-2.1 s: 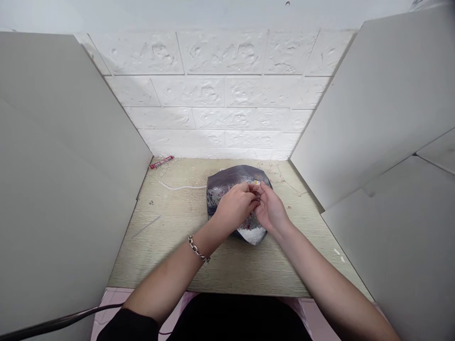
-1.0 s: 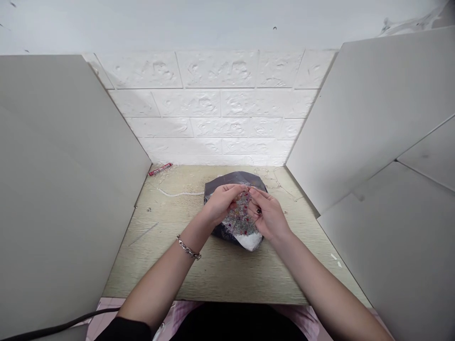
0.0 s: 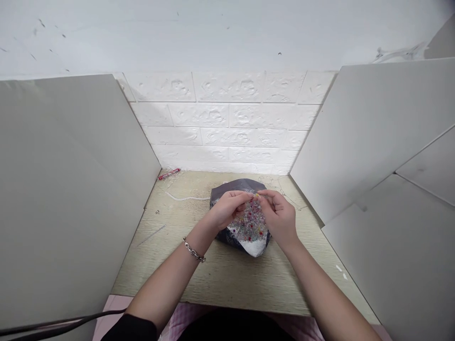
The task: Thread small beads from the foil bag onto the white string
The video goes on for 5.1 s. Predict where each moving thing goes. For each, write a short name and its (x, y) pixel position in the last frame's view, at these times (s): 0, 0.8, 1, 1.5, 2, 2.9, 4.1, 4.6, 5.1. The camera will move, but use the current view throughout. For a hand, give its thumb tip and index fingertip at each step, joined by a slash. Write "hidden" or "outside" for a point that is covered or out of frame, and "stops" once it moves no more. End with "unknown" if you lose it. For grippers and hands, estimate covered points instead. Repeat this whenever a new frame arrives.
left hand: (254, 195)/(256, 204) (254, 194)/(254, 206) (254, 195)/(253, 206) (255, 196)/(250, 209) (252, 194)/(252, 206) (256, 196)/(256, 196) (255, 204)/(258, 201) (255, 205)/(259, 199) (249, 204)/(263, 197)

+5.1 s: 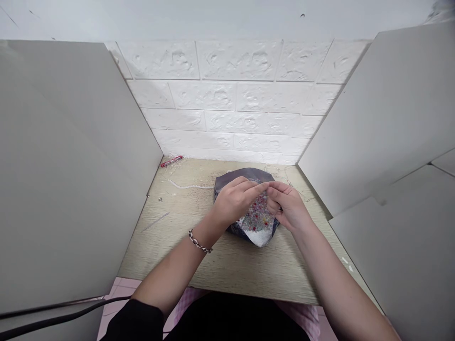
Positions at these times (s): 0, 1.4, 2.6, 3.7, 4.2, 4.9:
left hand: (256, 193)/(272, 186) (264, 189)/(269, 190) (262, 182)/(263, 190) (265, 185)/(265, 195) stops

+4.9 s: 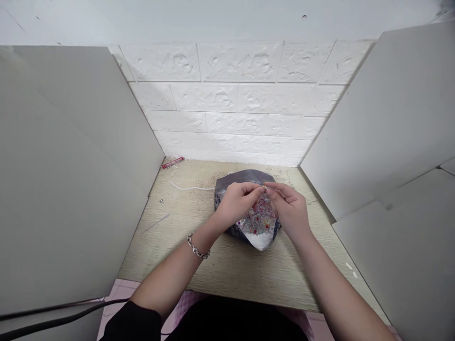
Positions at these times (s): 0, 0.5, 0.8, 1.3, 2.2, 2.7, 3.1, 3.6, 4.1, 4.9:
small beads on thin thread: (264, 187) (264, 187) (264, 188) (263, 188) (264, 188) (267, 191) stops
left hand: (265, 188)/(266, 196) (265, 189)/(266, 196) (266, 189)/(262, 202) (265, 187)/(261, 203) (265, 186)/(267, 198) (267, 194)/(268, 187) (264, 196)/(266, 197) (264, 199)/(265, 199) (263, 202)/(265, 200) (268, 197)/(268, 198)
right hand: (268, 192)/(264, 185) (266, 193)/(262, 187) (265, 194)/(261, 188) (267, 195)/(261, 190) (267, 195)/(262, 193) (285, 184)/(275, 183) (285, 182)/(270, 181) (279, 182)/(266, 182) (272, 184)/(262, 184) (267, 188)/(263, 189)

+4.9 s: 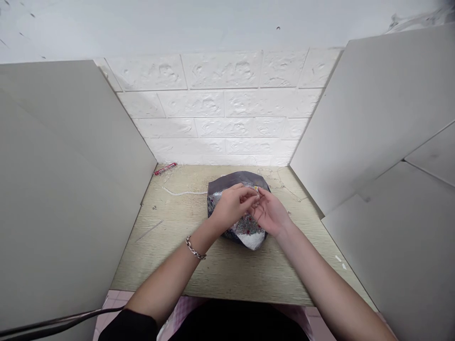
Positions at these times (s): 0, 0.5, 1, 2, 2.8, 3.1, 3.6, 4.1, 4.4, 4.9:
left hand: (257, 198)/(258, 199) (251, 188)/(249, 195) (250, 190)/(247, 197) (251, 190)/(250, 183) (251, 193)/(253, 194) stops
right hand: (257, 189)/(253, 190) (252, 198)/(249, 190) (255, 196)/(250, 189) (260, 186)/(259, 188) (258, 187)/(259, 192) (257, 188)/(260, 193) (257, 188)/(260, 194) (257, 188)/(261, 194) (257, 188)/(260, 194) (257, 187)/(257, 192)

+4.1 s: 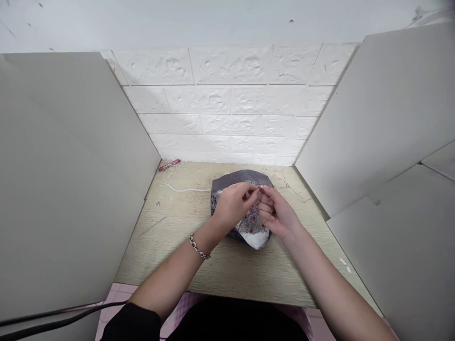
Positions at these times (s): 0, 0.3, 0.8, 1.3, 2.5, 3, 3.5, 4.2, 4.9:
right hand: (263, 187)/(266, 193) (263, 187)/(265, 193) (263, 186)/(263, 191) (263, 187)/(266, 194) (264, 187)/(264, 189) (262, 189)/(264, 192) (272, 183)/(267, 194) (263, 188)/(261, 185) (265, 190)/(262, 186)

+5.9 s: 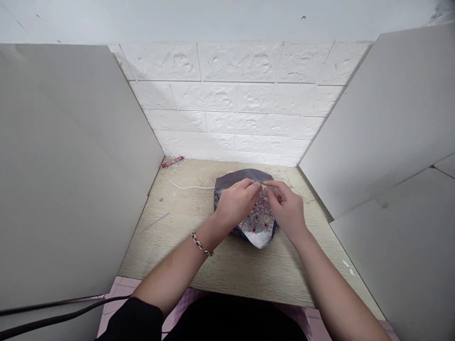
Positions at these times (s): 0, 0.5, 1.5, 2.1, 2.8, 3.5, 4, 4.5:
left hand: (259, 191)/(260, 191) (260, 191)/(262, 189) (262, 187)/(263, 192) (264, 186)/(264, 193) (264, 187)/(264, 191) (264, 187)/(263, 194) (265, 190)/(260, 201) (264, 187)/(261, 199)
right hand: (268, 190)/(263, 187) (268, 192)/(262, 186) (267, 192)/(262, 187) (268, 192)/(263, 186) (266, 193)/(260, 187) (267, 195)/(267, 196) (263, 195)/(265, 198) (267, 190)/(266, 193)

